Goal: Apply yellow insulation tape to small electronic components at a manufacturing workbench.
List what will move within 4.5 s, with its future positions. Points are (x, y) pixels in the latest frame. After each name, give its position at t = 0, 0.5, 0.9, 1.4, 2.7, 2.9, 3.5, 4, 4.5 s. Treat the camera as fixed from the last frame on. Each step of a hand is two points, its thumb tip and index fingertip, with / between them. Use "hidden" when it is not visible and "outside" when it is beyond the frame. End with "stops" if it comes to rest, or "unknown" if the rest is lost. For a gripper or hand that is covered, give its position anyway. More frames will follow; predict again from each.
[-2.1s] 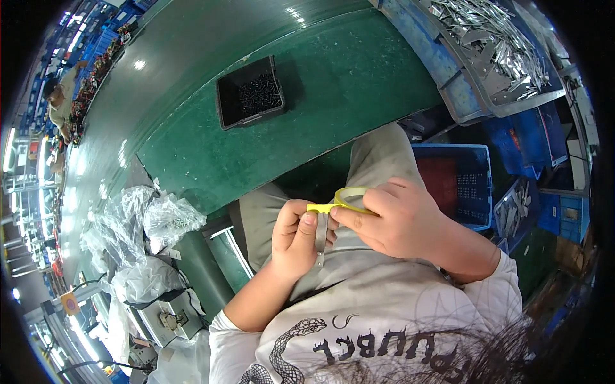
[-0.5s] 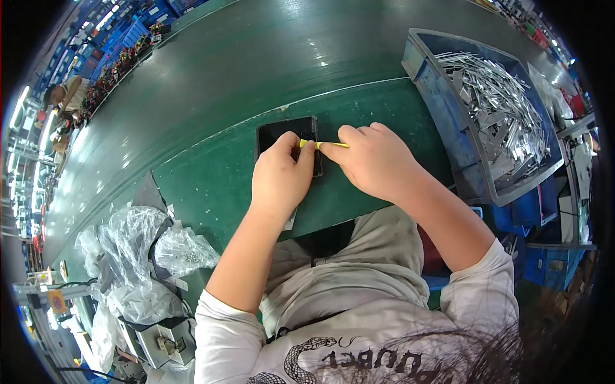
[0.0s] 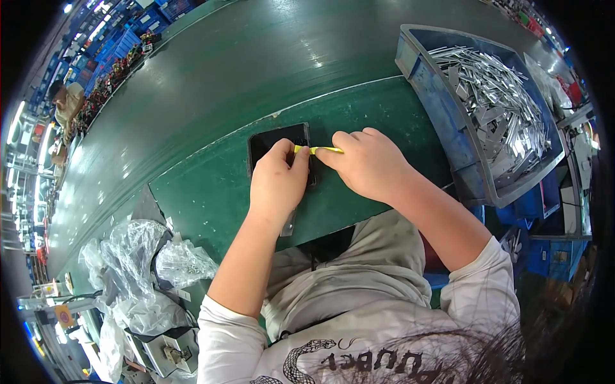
yellow tape roll: (333, 150) (331, 148) (332, 146) (333, 146) (358, 148) stops
flat metal strip: (289, 221) (290, 216) (289, 211) (290, 210) (311, 266) (325, 283) (343, 271) (346, 280) (344, 293)
left hand: (305, 150)/(296, 162) (303, 147)/(297, 161) (303, 144)/(298, 157) (302, 142)/(298, 156) (324, 263)/(322, 261) (327, 271)/(337, 265) (320, 266)/(328, 247) (327, 275)/(331, 265) (319, 287)/(325, 288)
right hand: (341, 164)/(323, 154) (338, 162)/(320, 151) (339, 159)/(320, 149) (337, 158)/(319, 149) (366, 263)/(363, 246) (351, 285)/(349, 267) (348, 289)/(350, 296) (350, 295)/(349, 296) (349, 298)/(360, 295)

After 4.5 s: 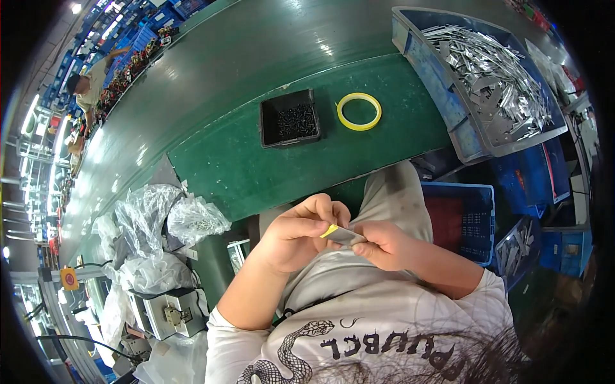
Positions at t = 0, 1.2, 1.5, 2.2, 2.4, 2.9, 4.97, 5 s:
flat metal strip: (345, 236) (374, 247) (380, 247) (378, 253) (381, 251) (437, 217) hidden hidden
left hand: (318, 218)/(324, 219) (363, 250)/(375, 250) (369, 252)/(380, 251) (367, 256)/(373, 252) (377, 253)/(382, 241) (290, 189)/(286, 173) (281, 160)/(265, 150) (281, 160)/(264, 150)
right hand: (352, 249)/(364, 249) (365, 250)/(361, 245) (374, 250)/(369, 244) (379, 259)/(374, 254) (382, 253)/(378, 248) (434, 228)/(438, 228) (308, 78)/(324, 79) (308, 77)/(324, 78)

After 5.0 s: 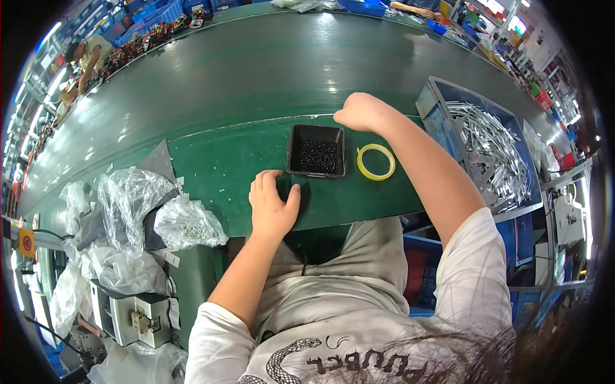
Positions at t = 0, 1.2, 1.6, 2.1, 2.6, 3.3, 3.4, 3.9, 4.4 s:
right hand: (342, 117)/(353, 122) (347, 112)/(360, 115) (347, 109)/(359, 114) (345, 112)/(358, 117) (339, 117)/(350, 121) (339, 121)/(346, 125) (338, 125)/(348, 127) (341, 131)/(346, 136) (368, 128)/(378, 136)

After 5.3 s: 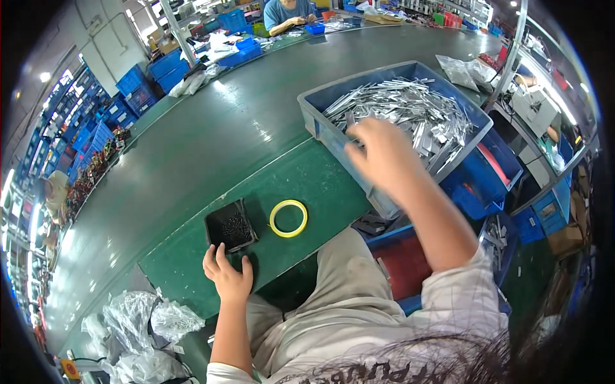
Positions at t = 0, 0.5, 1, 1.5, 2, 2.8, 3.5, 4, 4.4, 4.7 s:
yellow tape roll: (288, 218) (288, 218) (288, 218) (287, 218) (295, 291) stops
flat metal strip: hidden hidden (299, 245) (278, 304) (254, 310) (253, 309) (279, 311) (280, 313) (278, 308) (278, 307)
left hand: (242, 261)/(220, 244) (245, 257)/(222, 242) (249, 274)/(240, 265) (284, 298)/(292, 304) (278, 311)/(271, 296) (271, 308)/(271, 298) (275, 308)/(280, 303) (277, 310)/(282, 306) (280, 306)/(286, 305) (282, 304)/(286, 311)
right hand: (351, 157)/(354, 140) (363, 114)/(369, 112) (316, 210)/(314, 211) (288, 233)/(289, 224) (318, 314)/(312, 309) (317, 316)/(311, 310) (313, 309)/(313, 300) (313, 308)/(313, 298) (314, 311)/(312, 303) (315, 309)/(310, 303)

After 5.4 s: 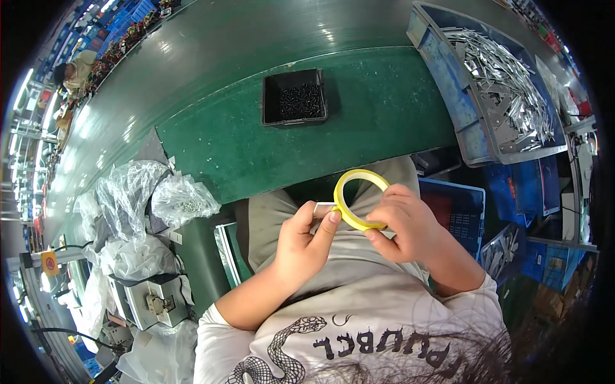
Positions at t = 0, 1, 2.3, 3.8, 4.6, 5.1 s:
yellow tape roll: (362, 199) (359, 221) (364, 203) stops
flat metal strip: (323, 212) (327, 228) (332, 208) (330, 210) (322, 209) (328, 224)
left hand: (334, 214)/(335, 217) (342, 229)/(333, 225) (336, 216)/(328, 212) (339, 212)/(326, 218) (326, 203)/(333, 211) (325, 209)/(329, 218)
right hand: (370, 233)/(367, 217) (349, 223)/(346, 219) (355, 205)/(355, 199) (352, 205)/(355, 189) (352, 219)/(349, 209) (362, 228)/(348, 216)

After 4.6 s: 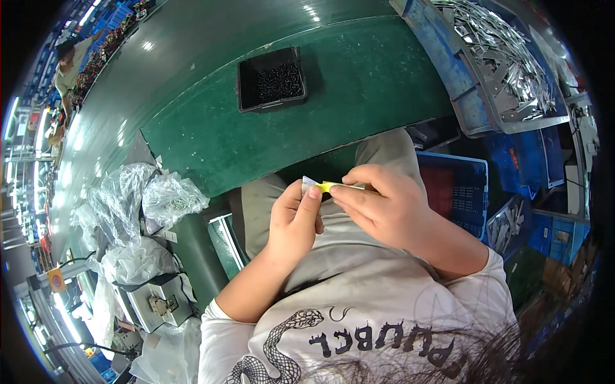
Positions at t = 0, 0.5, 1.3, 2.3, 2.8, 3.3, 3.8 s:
yellow tape roll: (350, 186) (352, 186) (355, 183) (362, 183) (361, 189) stops
flat metal strip: (310, 195) (318, 210) (319, 206) (326, 218) (328, 225) stops
left hand: (314, 188)/(323, 195) (313, 194)/(319, 203) (327, 207)/(319, 185) (319, 205)/(317, 187) (314, 214)/(316, 192) (316, 212)/(319, 192) (343, 230)/(321, 191)
right hand: (342, 203)/(337, 193) (355, 211)/(338, 201) (354, 209)/(337, 192) (362, 208)/(341, 195) (363, 213)/(345, 202) (367, 214)/(349, 202) (362, 218)/(342, 204)

